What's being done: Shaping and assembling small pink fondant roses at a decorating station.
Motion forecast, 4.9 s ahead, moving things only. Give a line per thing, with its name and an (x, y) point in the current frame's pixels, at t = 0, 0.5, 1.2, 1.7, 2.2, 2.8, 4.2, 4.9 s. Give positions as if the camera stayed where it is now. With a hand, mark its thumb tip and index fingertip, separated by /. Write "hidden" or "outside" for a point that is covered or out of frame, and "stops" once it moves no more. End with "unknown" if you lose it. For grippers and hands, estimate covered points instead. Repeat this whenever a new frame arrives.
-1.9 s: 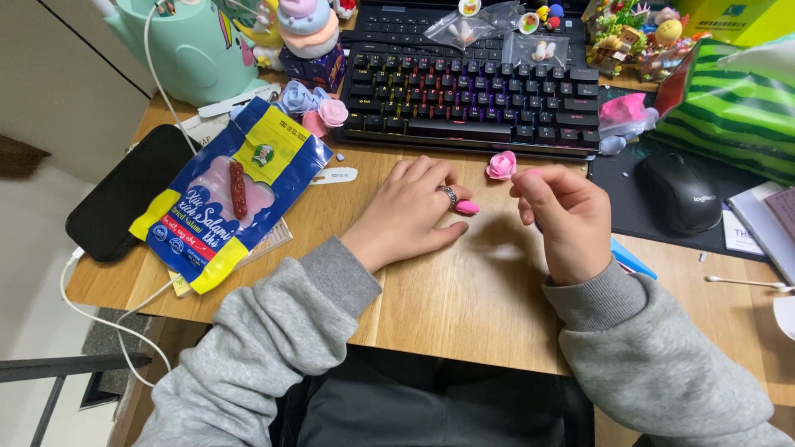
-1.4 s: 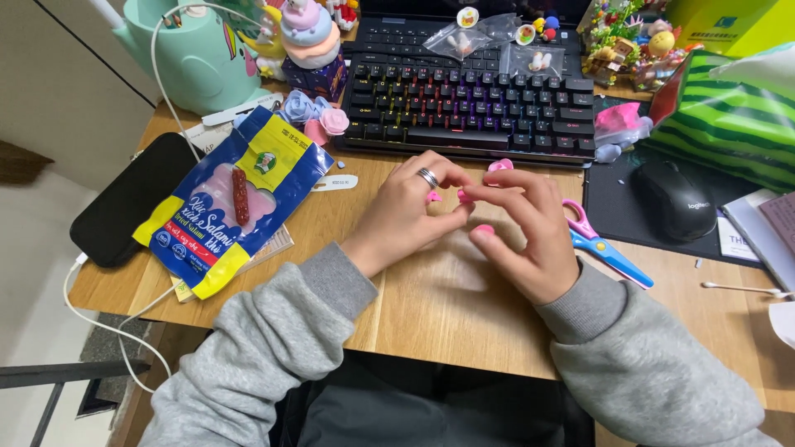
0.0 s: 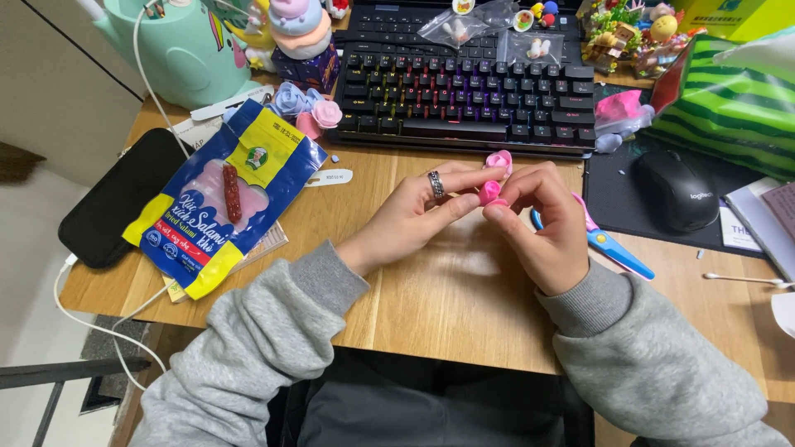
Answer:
pink fondant rosebud: (489, 191) (490, 187) (484, 183) (481, 184) (486, 190) (491, 196) (497, 197) (473, 169)
small pink fondant petal: (497, 204) (490, 209) (483, 213) (485, 214) (501, 203) (500, 204) (499, 207) (489, 221)
left hand: (483, 197)/(504, 163) (483, 191)/(489, 166) (477, 182)/(484, 162) (478, 197)/(477, 161) (479, 201)/(479, 162) (484, 210)/(484, 170) (484, 203)/(488, 173) (473, 184)/(467, 151)
right hand: (487, 207)/(499, 202) (480, 214)/(494, 202) (473, 216)/(486, 198) (474, 216)/(483, 201) (492, 205)/(494, 213) (489, 208)/(496, 219) (487, 209)/(500, 223) (474, 222)/(491, 153)

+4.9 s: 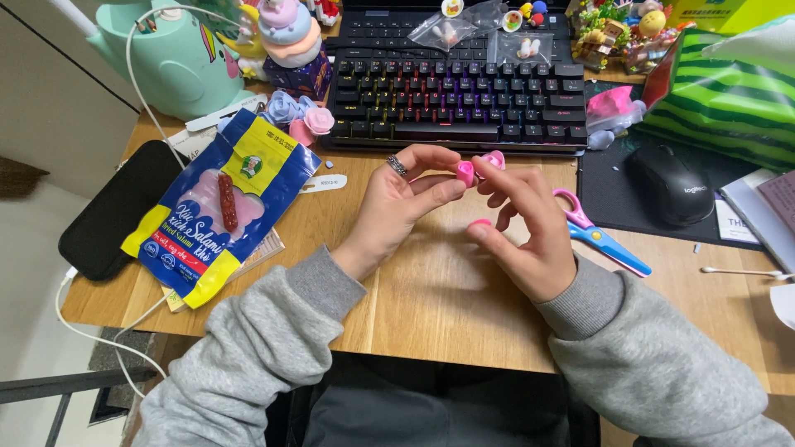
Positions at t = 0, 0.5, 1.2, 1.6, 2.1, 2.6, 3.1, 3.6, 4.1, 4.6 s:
pink fondant rosebud: (465, 173) (472, 177) (483, 196) (483, 196) (485, 193) (488, 200) stops
small pink fondant petal: (481, 223) (486, 214) (494, 202) (493, 201) (493, 204) hidden hidden hidden hidden hidden
left hand: (465, 187)/(457, 154) (467, 187)/(462, 158) (477, 208)/(472, 173) (479, 209)/(474, 175) (473, 199)/(476, 174) (477, 201)/(481, 176) (477, 206)/(478, 175) stops
right hand: (467, 225)/(480, 156) (476, 216)/(490, 170) (485, 203)/(499, 209) (485, 205)/(499, 210) (481, 207)/(500, 213) (478, 214)/(502, 219) (484, 209)/(506, 217) stops

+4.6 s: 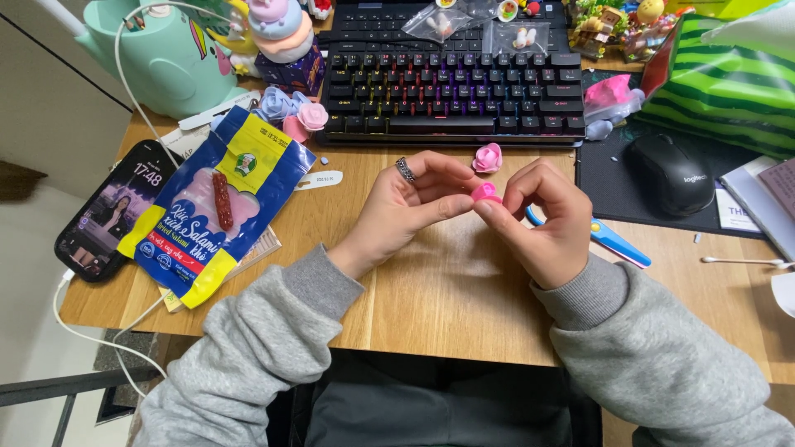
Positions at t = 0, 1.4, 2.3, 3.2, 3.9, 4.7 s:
left hand: (473, 204)/(473, 169) (465, 194)/(475, 171) (470, 188)/(488, 170) (470, 184)/(484, 166) (474, 191)/(477, 157) (470, 205)/(466, 139)
right hand: (479, 203)/(506, 212) (468, 220)/(506, 200) (469, 212)/(473, 182) (478, 192)/(500, 164) (487, 185)/(480, 164) (484, 209)/(485, 184)

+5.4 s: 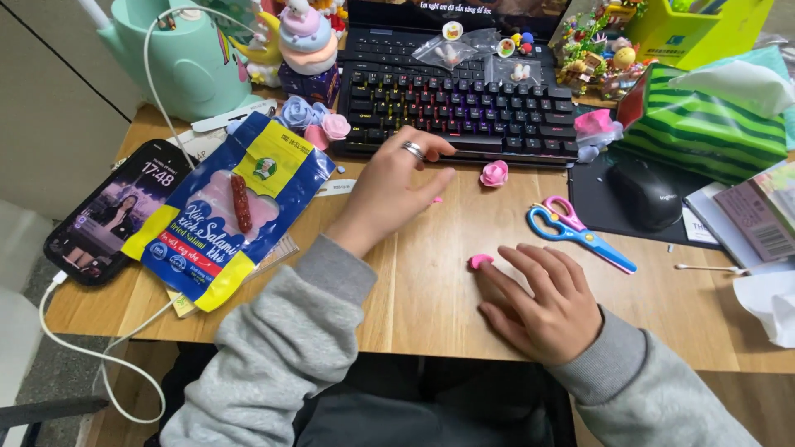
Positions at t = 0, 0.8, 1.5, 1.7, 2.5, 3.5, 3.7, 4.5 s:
pink fondant lump: (437, 200) (455, 190) (480, 252) hidden hidden hidden hidden (465, 229)
left hand: (450, 173)/(451, 150) (456, 198)/(444, 192) (491, 260)/(504, 232) (500, 269)/(520, 253) (499, 263)/(523, 255) (493, 247)/(515, 237) (492, 247)/(510, 238) (472, 221)/(488, 208)
right hand: (483, 303)/(480, 265) (478, 242)/(478, 189) (483, 264)/(493, 221) (493, 256)/(493, 231) (506, 245)/(501, 241) (500, 243)/(493, 231) (499, 243)/(496, 234) (518, 227)/(530, 202)

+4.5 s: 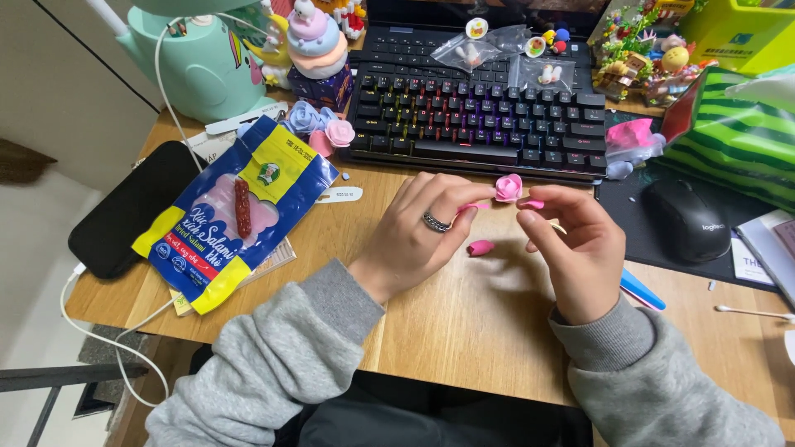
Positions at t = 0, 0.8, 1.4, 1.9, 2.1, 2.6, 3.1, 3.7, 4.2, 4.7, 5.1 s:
pink fondant lump: (470, 207) (477, 212) (480, 213) (482, 213) (482, 213) (481, 214) (487, 213) hidden hidden (451, 219) (446, 216)
small pink fondant petal: (533, 204) (543, 222) (555, 229) (536, 202) (533, 201) (535, 214) (529, 213) (521, 212) (528, 231) hidden hidden
left hand: (475, 206)/(492, 191) (478, 214)/(493, 199) (478, 215)/(495, 201) (479, 215)/(496, 201) (479, 216)/(496, 202) (480, 216)/(497, 202) (479, 215)/(498, 204) (490, 223)/(501, 211) (485, 219)/(499, 209) (498, 237)/(507, 219) (490, 234)/(496, 221)
right hand: (522, 214)/(535, 188) (553, 200)/(523, 230) (575, 200)/(552, 248) (531, 206)/(530, 185) (524, 211)/(531, 183) (518, 218)/(530, 208) (548, 202)/(515, 223) (514, 218)/(510, 207) (538, 209)/(518, 251) (508, 227)/(500, 225) (500, 229)/(493, 224)

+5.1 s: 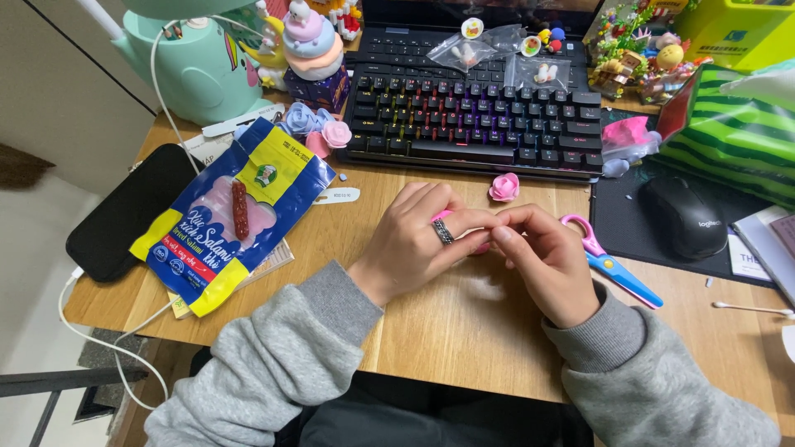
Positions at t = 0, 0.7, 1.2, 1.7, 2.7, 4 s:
pink fondant lump: (442, 216) (465, 220) (481, 223) (486, 229) (469, 198) hidden
small pink fondant petal: hidden hidden (501, 233) (512, 223) (537, 200) (528, 209)
left hand: (487, 234)/(492, 221) (470, 229)/(504, 199) (483, 230)/(505, 200) (485, 234)/(509, 208) (483, 209)/(478, 168) (453, 200)/(464, 176)
right hand: (497, 229)/(490, 224) (500, 231)/(494, 237) (490, 234)/(491, 229) (490, 232)/(492, 230) (543, 204)/(521, 182) (522, 217)/(523, 206)

